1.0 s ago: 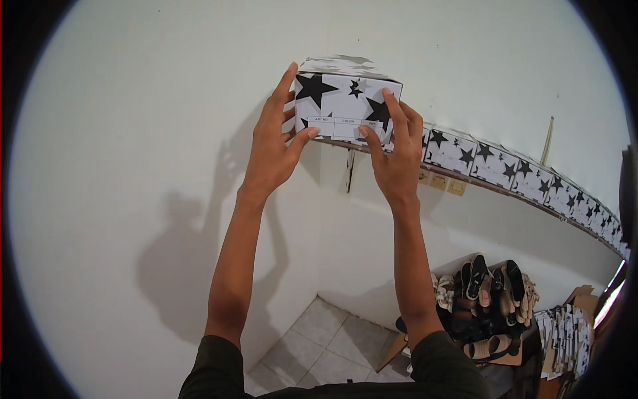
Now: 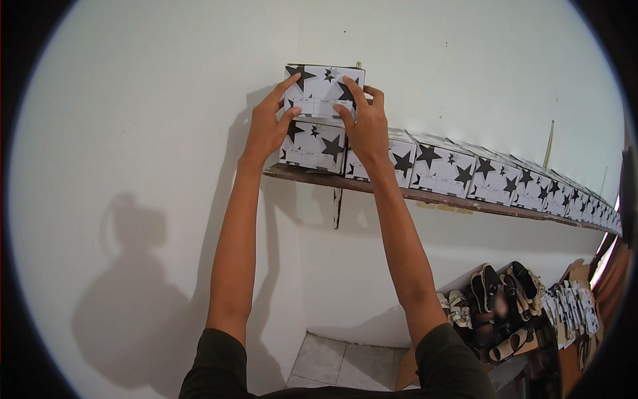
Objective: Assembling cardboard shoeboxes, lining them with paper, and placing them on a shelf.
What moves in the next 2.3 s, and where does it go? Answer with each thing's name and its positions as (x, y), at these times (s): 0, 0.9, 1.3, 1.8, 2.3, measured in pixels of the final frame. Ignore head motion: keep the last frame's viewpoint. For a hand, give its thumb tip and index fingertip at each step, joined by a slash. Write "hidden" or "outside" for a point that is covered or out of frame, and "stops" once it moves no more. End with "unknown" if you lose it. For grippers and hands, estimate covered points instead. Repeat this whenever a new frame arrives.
white shoebox with black stars: (324, 93) (320, 104) (319, 106) (320, 102) (320, 101)
left hand: (302, 107)/(300, 76) (298, 118)/(296, 93) (298, 120)/(295, 94) (301, 121)/(293, 91) (306, 117)/(280, 88)
right hand: (337, 106)/(348, 80) (330, 122)/(341, 95) (325, 125)/(340, 97) (328, 124)/(345, 94) (329, 125)/(357, 92)

